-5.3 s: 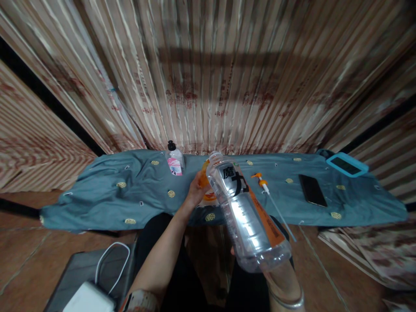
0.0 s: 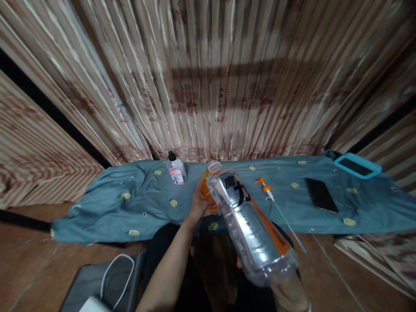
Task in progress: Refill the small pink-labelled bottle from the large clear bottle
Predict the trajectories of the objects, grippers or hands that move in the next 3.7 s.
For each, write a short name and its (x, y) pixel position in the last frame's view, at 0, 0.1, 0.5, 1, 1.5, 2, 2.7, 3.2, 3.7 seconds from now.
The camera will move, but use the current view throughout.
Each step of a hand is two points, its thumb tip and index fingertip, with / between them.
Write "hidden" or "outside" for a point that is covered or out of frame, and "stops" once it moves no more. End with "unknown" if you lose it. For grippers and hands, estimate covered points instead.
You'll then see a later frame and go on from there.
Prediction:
right hand: (262, 263)/(250, 242) (263, 270)/(251, 237) (256, 265)/(250, 236) (260, 268)/(252, 256) (257, 269)/(250, 247) (265, 274)/(249, 233) (258, 275)/(250, 249) (262, 271)/(247, 245) (261, 273)/(250, 240)

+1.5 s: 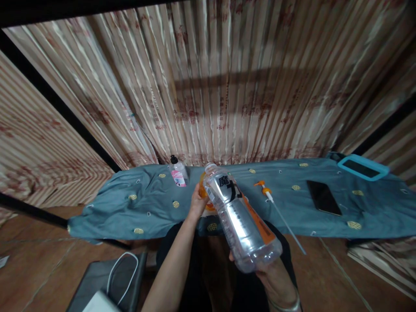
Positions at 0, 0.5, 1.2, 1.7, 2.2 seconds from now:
right hand: (247, 261)/(242, 243) (253, 264)/(243, 230) (247, 267)/(243, 244) (251, 263)/(240, 241) (250, 264)/(244, 236)

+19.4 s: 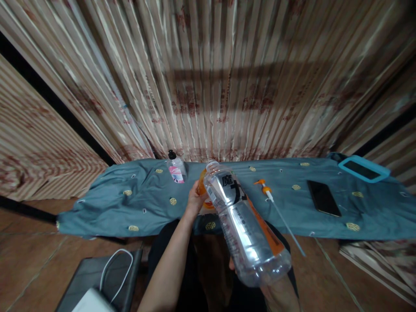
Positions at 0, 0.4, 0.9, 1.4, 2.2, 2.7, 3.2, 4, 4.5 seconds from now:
right hand: (257, 261)/(244, 239) (256, 262)/(243, 242) (256, 260)/(245, 239) (254, 258)/(244, 238) (255, 261)/(245, 234) (254, 260)/(239, 247) unknown

